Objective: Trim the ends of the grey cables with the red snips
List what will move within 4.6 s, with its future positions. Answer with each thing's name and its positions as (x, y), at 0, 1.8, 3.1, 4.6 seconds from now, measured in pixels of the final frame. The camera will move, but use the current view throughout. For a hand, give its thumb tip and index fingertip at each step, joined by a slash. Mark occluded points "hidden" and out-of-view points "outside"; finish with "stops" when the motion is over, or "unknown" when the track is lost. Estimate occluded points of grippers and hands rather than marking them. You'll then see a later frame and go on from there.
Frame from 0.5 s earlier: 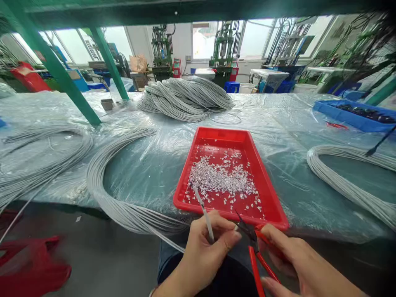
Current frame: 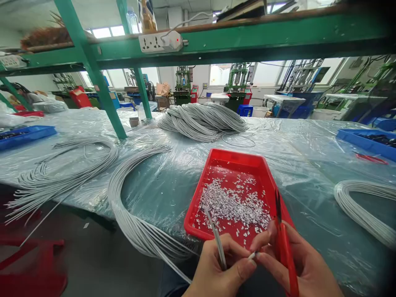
red-handled snips: hidden outside (327, 264) (305, 269)
single grey cable: (220, 247) (209, 254) (217, 248) (210, 247)
left hand: (255, 262)/(247, 265) (249, 263)/(239, 268) (241, 250)/(237, 242) (235, 249)/(232, 244)

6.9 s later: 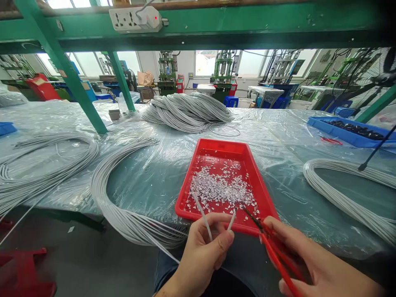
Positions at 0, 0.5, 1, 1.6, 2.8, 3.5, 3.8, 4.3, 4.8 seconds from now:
red-handled snips: (267, 237) (266, 255) (292, 252) (265, 231) (266, 201) (268, 263) (280, 236) (251, 217) (282, 216)
single grey cable: (208, 229) (206, 236) (211, 232) (210, 229) (205, 210) (208, 225) (205, 218) (250, 253) (222, 222)
left hand: (233, 232)/(234, 221) (240, 239)/(233, 237) (230, 227)/(234, 244) (239, 225)/(235, 232) (225, 206)/(226, 205) (243, 232)/(234, 234) (236, 222)/(235, 218) (269, 257)/(286, 275) (227, 223)/(224, 216)
right hand: (272, 272)/(258, 221) (269, 269)/(254, 247) (258, 254)/(260, 251) (237, 226)/(240, 225) (254, 211)/(252, 188) (267, 287)/(256, 260) (274, 240)/(264, 215) (247, 232)/(240, 204) (289, 235)/(261, 206)

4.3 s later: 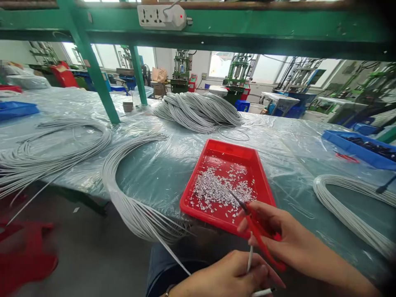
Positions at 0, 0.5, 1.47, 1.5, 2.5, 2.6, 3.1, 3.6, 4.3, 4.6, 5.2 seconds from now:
red-handled snips: (255, 224) (289, 228) (263, 249) (261, 237) (264, 227) (269, 230) (277, 240) (280, 247) (290, 253) (277, 250) (268, 222)
single grey cable: (250, 260) (226, 225) (223, 250) (221, 251) (235, 221) (236, 224) (240, 226) (243, 230) (247, 236) (239, 225) (248, 243)
left hand: (270, 267)/(285, 288) (232, 226)/(228, 219) (225, 241)/(230, 259) (224, 241)/(228, 261) (245, 222)/(229, 229) (247, 223)/(231, 231) (245, 229)/(244, 230) (244, 231)/(243, 236) (244, 238)/(245, 242) (233, 230)/(237, 231) (251, 243)/(245, 248)
right hand: (251, 239)/(245, 210) (295, 248)/(266, 215) (267, 255)/(251, 238) (266, 247)/(251, 228) (235, 222)/(240, 217) (239, 221)/(244, 221) (245, 222)/(249, 227) (246, 226)/(251, 227) (253, 232)/(258, 234) (240, 230)/(244, 233) (252, 226)/(248, 241)

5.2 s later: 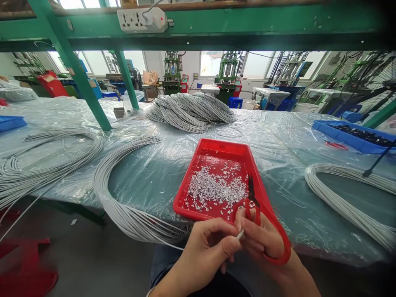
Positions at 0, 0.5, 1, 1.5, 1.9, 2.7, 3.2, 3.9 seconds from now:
red-handled snips: (257, 214) (258, 214) (257, 203) (258, 186) (262, 208) (268, 214) (264, 223) (254, 204)
single grey cable: (238, 237) (230, 225) (228, 212) (220, 205) (231, 214) (233, 214) (230, 213) (226, 214)
left hand: (240, 237)/(237, 242) (235, 229)/(228, 234) (234, 217)/(224, 220) (222, 206)/(222, 212) (234, 214)/(230, 222) (236, 215)/(226, 223) (228, 217)/(227, 223) (229, 215)/(221, 221)
right hand: (241, 220)/(239, 235) (231, 216)/(234, 225) (230, 211)/(235, 216) (237, 188)/(242, 200) (231, 220)/(237, 218) (236, 220)/(236, 214) (233, 210)/(234, 215) (241, 202)/(240, 203)

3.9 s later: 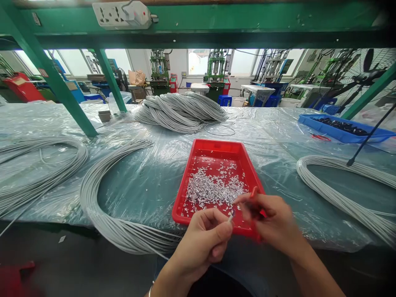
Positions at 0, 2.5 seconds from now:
red-handled snips: (256, 206) (257, 241)
left hand: (233, 222)/(224, 228) (229, 225)/(232, 226)
right hand: (243, 205)/(241, 206) (275, 275)/(255, 232)

